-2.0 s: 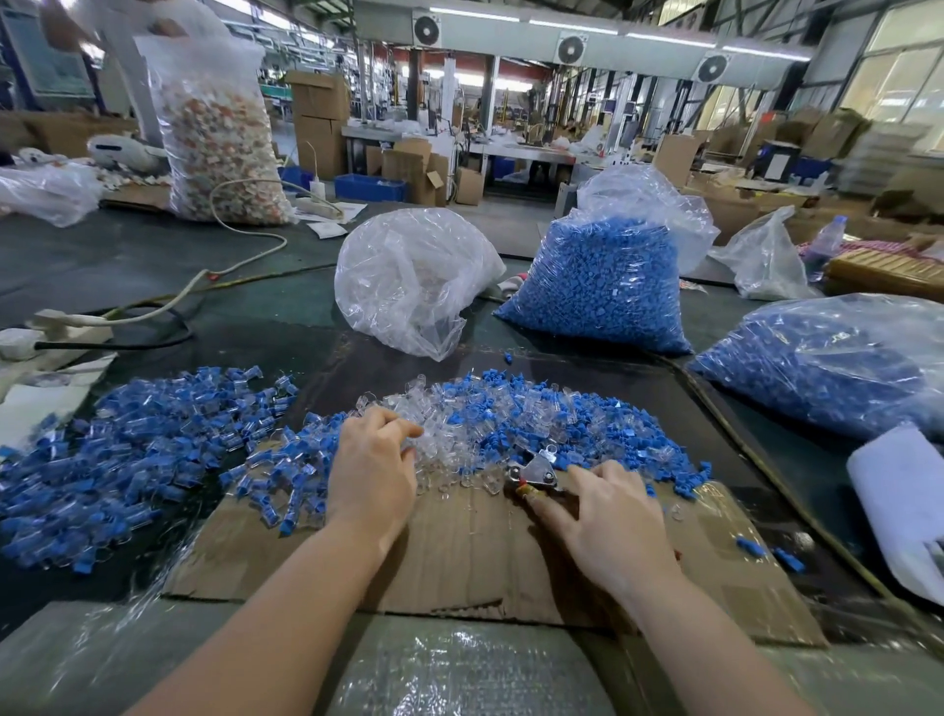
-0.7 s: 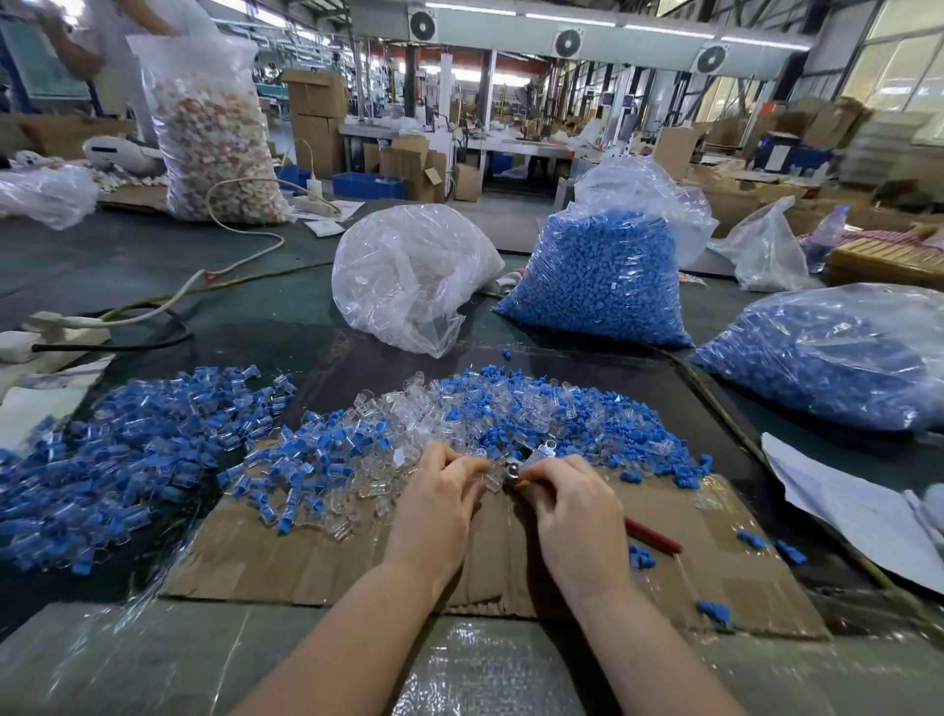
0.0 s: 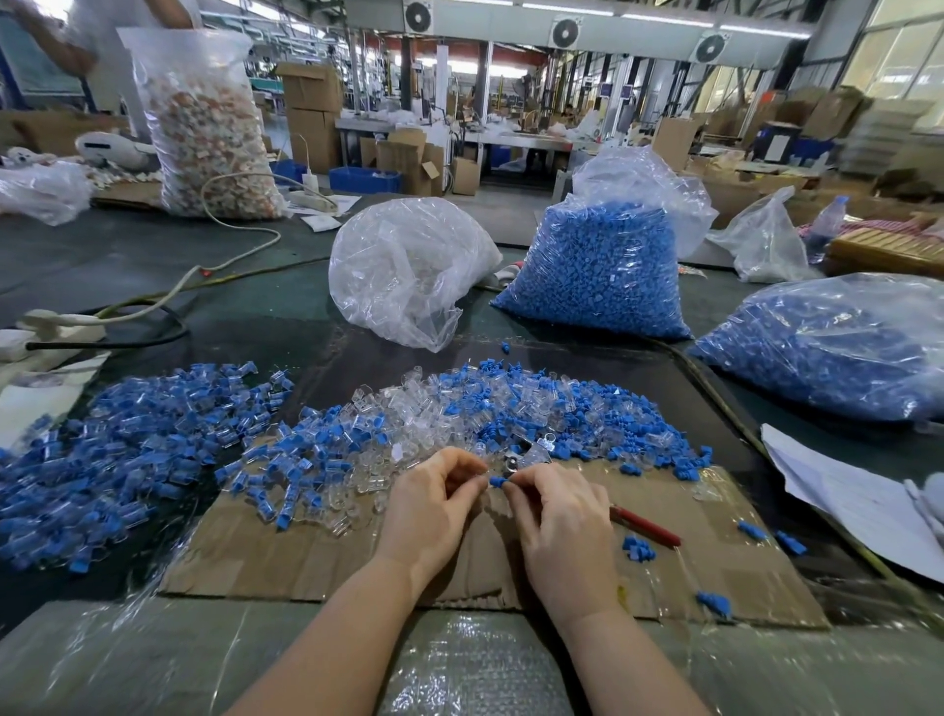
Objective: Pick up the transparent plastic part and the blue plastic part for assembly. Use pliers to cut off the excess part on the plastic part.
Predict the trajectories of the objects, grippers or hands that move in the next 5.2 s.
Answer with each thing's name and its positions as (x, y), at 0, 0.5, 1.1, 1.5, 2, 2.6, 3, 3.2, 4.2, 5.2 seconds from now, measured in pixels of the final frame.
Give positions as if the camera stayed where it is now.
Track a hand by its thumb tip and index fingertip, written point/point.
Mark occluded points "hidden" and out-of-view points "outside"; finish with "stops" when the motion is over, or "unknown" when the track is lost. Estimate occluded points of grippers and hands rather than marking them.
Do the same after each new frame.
red-handled cutting pliers: (534, 461) (534, 461) (534, 461) (534, 461) (548, 494) (525, 460) (534, 489) (532, 486) (538, 472) (533, 467)
small blue plastic part: (496, 481) (497, 486) (498, 491) (497, 492) (490, 477) (484, 443) (477, 443) (476, 443) hidden hidden
small transparent plastic part: (485, 480) (489, 486) (487, 482) (486, 480) (484, 477) (477, 447) (471, 449) (470, 449) hidden hidden
left hand: (483, 477)/(491, 471) (487, 482)/(498, 476) (488, 486)/(499, 479) (491, 488)/(498, 482) (482, 476)/(486, 473) (476, 446)/(478, 442) (469, 439)/(472, 435) (465, 439)/(471, 435) (455, 434)/(460, 433) (495, 462)/(499, 421)
right hand: (508, 482)/(509, 493) (496, 497)/(507, 501) (489, 501)/(494, 485) (479, 499)/(493, 487) (528, 499)/(585, 457) (520, 454)/(529, 498) (525, 515)/(522, 507) (528, 520)/(519, 513) (525, 504)/(518, 494) (628, 464)/(615, 433)

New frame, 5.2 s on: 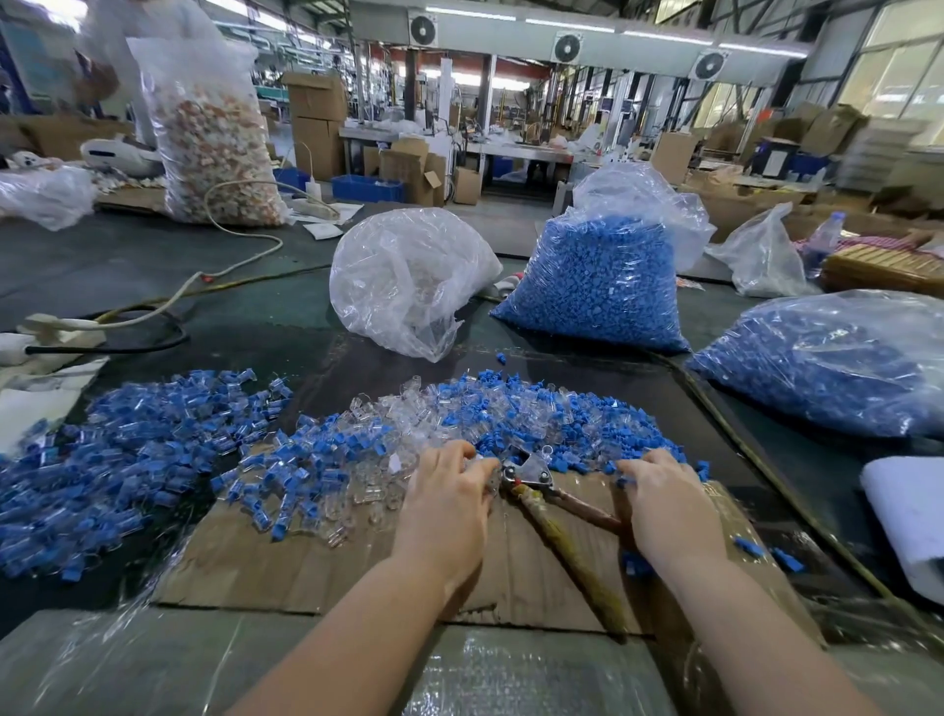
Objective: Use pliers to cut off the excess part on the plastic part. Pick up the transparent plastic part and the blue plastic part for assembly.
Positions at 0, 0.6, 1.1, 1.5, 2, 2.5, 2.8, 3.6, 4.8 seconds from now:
small blue plastic part: hidden hidden (545, 482) (526, 497) (502, 517) (506, 518) (508, 523) hidden (507, 512)
small transparent plastic part: hidden hidden (492, 491) (485, 491) hidden hidden hidden hidden (499, 511)
left hand: (493, 474)/(497, 432) (501, 494)/(509, 467) (494, 492)/(505, 483) (495, 502)/(503, 482) (498, 499)/(506, 495) (497, 504)/(507, 500) (496, 502)/(506, 499) (495, 500)/(502, 499) (501, 506)/(512, 500)
right hand: (625, 477)/(613, 447) (622, 472)/(618, 476) (549, 484)/(539, 466) (523, 528)/(513, 497) (519, 527)/(523, 527) (525, 535)/(516, 527) (521, 518)/(516, 515) (535, 531)/(526, 517) (496, 520)/(503, 507)

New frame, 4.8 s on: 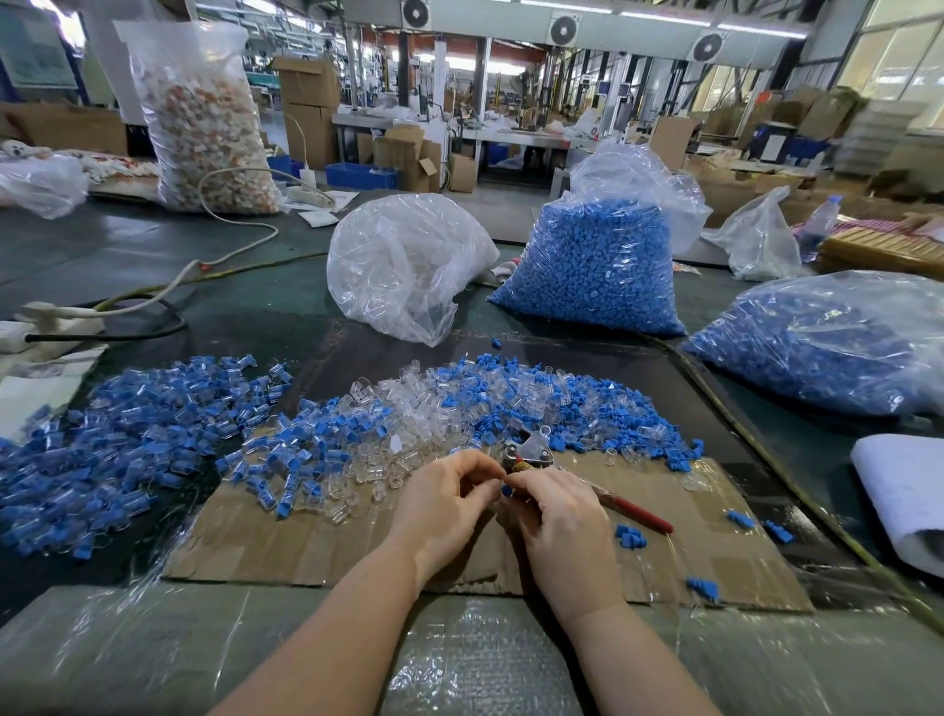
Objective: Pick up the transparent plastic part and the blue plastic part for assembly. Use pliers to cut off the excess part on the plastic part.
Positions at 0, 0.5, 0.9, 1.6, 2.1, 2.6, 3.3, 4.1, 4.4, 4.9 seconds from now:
red-handled cutting pliers: (531, 456) (531, 456) (545, 478) (533, 474) (530, 471) (530, 471) (551, 478) (566, 497) stops
small blue plastic part: (506, 489) (506, 484) (495, 457) (479, 432) (477, 433) (480, 434) hidden hidden hidden hidden
small transparent plastic part: (499, 487) (500, 484) (489, 459) (473, 441) (473, 439) (476, 440) hidden hidden hidden hidden
left hand: (500, 483)/(511, 477) (501, 480)/(504, 474) (488, 459)/(490, 453) (471, 430)/(472, 427) (467, 430)/(470, 427) (470, 430)/(473, 428) (353, 416)/(356, 400) (485, 458)/(490, 430) (470, 457)/(486, 416) (489, 468)/(494, 431)
right hand: (496, 496)/(502, 484) (504, 489)/(520, 448) (535, 484)/(572, 471) (532, 520)/(521, 498) (531, 506)/(516, 498) (533, 493)/(531, 502) (528, 487)/(564, 442) (680, 474)/(670, 446) (651, 460)/(642, 450) (596, 438)/(583, 435)

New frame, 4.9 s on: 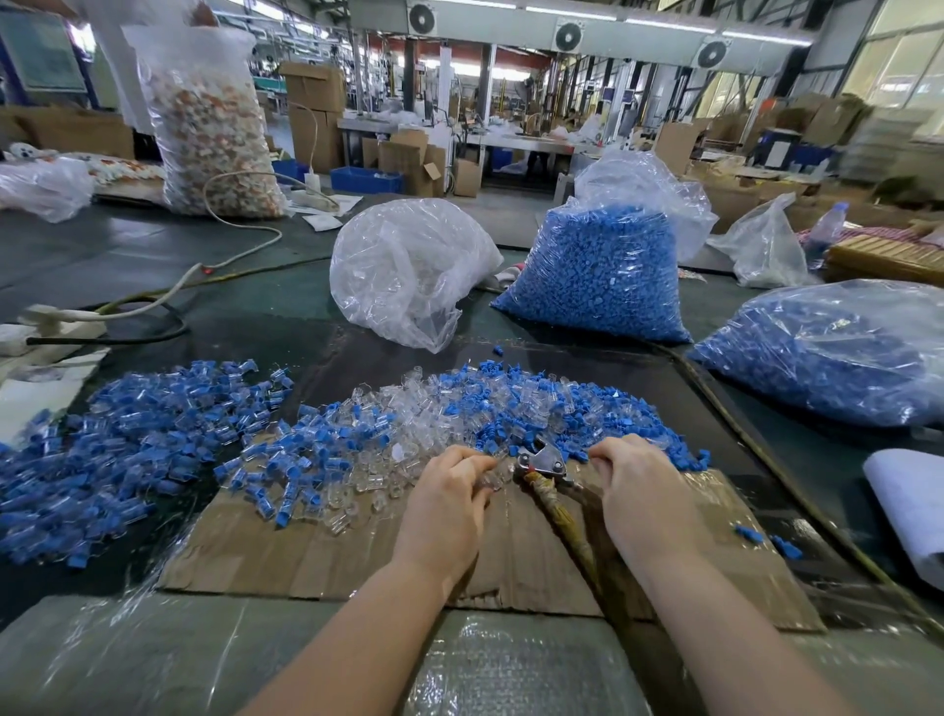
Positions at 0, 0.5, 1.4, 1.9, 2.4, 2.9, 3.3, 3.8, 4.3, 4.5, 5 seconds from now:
red-handled cutting pliers: (566, 509) (566, 509) (566, 509) (566, 509) (566, 509) (566, 509) (566, 509) (566, 509) (566, 509) (551, 493) (559, 457)
small blue plastic part: hidden hidden (622, 482) (567, 480) (506, 477) (504, 483) (499, 487) (500, 490) (499, 487) (495, 476) (486, 450)
small transparent plastic part: hidden hidden (497, 471) (497, 475) (489, 479) (495, 485) (495, 485) (494, 485) (493, 485) (494, 478) (479, 453)
left hand: (492, 478)/(497, 441) (505, 478)/(497, 463) (497, 471)/(496, 434) (498, 478)/(497, 480) (487, 471)/(497, 467) (495, 484)/(506, 483) (491, 476)/(506, 474) (491, 479)/(504, 477) (496, 480)/(500, 476) (489, 474)/(494, 472) (477, 451)/(482, 449)
right hand: (601, 448)/(587, 445) (649, 474)/(634, 443) (632, 472)/(624, 456) (607, 452)/(610, 449) (516, 479)/(516, 487) (504, 495)/(514, 505) (494, 492)/(499, 477) (493, 490)/(497, 482) (497, 491)/(510, 456) (528, 493)/(590, 454) (547, 463)/(576, 480)

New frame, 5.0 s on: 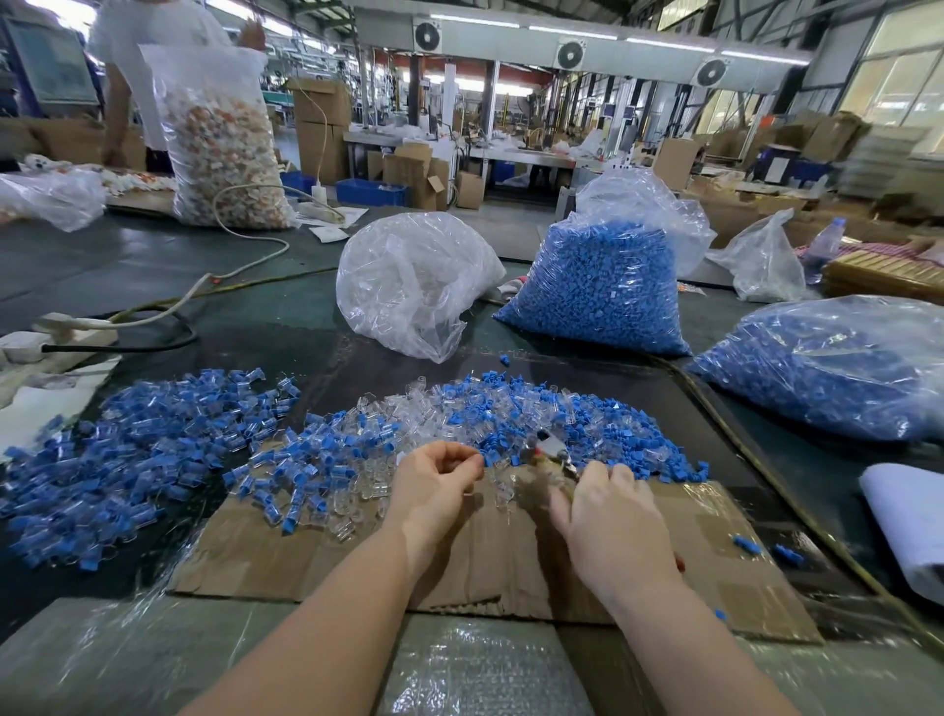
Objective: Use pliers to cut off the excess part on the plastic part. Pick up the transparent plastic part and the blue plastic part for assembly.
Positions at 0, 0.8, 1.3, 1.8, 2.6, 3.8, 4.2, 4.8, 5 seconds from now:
red-handled cutting pliers: (561, 466) (531, 493) (532, 493) (546, 475) (560, 504) (590, 511) stops
left hand: (480, 461)/(484, 459) (474, 445)/(478, 445) (480, 445)/(482, 447) (449, 433)/(452, 433) (485, 467)/(490, 445) (485, 476)/(499, 468) (485, 477)/(497, 472) (491, 484)/(497, 477) (489, 484)/(496, 485)
right hand: (548, 472)/(576, 489) (537, 535)/(524, 523) (535, 508)/(531, 515) (512, 490)/(528, 497) (576, 472)/(594, 468) (621, 474)/(623, 477) (624, 461)/(616, 452) (501, 501)/(493, 491) (507, 505)/(508, 507)

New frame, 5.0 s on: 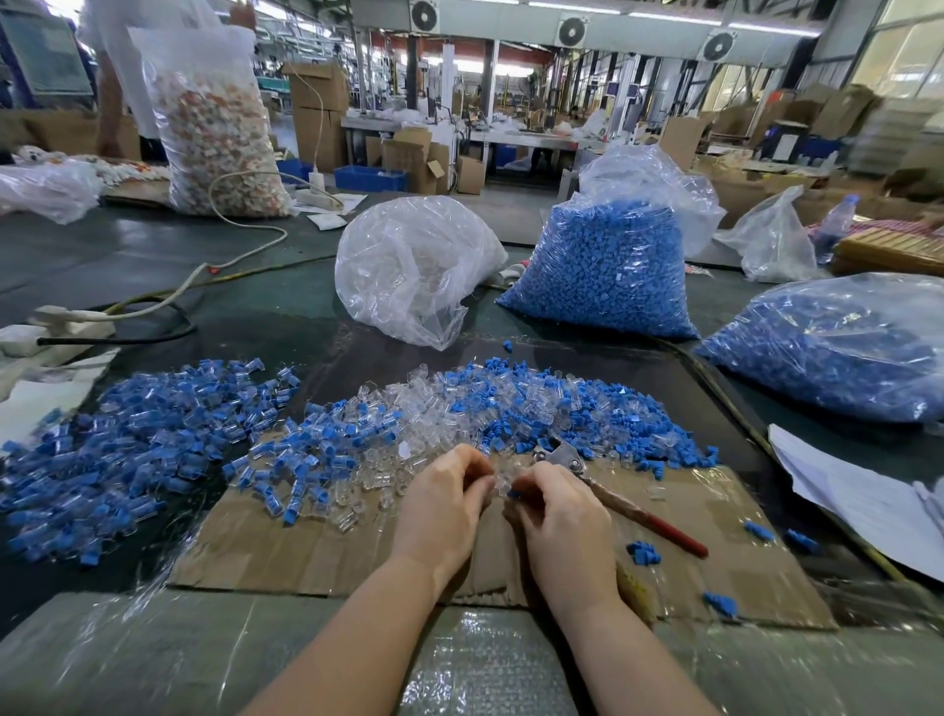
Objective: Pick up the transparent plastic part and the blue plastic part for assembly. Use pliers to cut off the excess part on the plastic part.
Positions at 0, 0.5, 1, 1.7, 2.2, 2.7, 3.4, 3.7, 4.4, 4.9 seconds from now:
red-handled cutting pliers: (605, 499) (605, 499) (605, 499) (605, 499) (552, 484) (574, 483) (537, 482) (541, 482) (543, 476) (553, 487)
small blue plastic part: (513, 495) (511, 479) (508, 480) (506, 486) (503, 481) (491, 460) (485, 437) (487, 436) hidden hidden
small transparent plastic part: (499, 481) (501, 482) (500, 482) (499, 485) (497, 481) (487, 462) (481, 443) (483, 442) hidden hidden
left hand: (493, 473)/(500, 474) (490, 473)/(496, 474) (495, 482)/(499, 479) (490, 476)/(502, 476) (497, 476)/(495, 472) (485, 459)/(484, 457) (478, 435)/(479, 437) (477, 434)/(479, 435) (468, 428)/(469, 428) (361, 418)/(360, 401)
right hand: (512, 493)/(513, 495) (515, 481)/(514, 485) (508, 492)/(517, 505) (495, 491)/(494, 473) (527, 484)/(545, 448) (567, 480)/(606, 479) (539, 525)/(531, 502) (555, 532)/(537, 515) (520, 509)/(515, 495) (530, 503)/(565, 451)

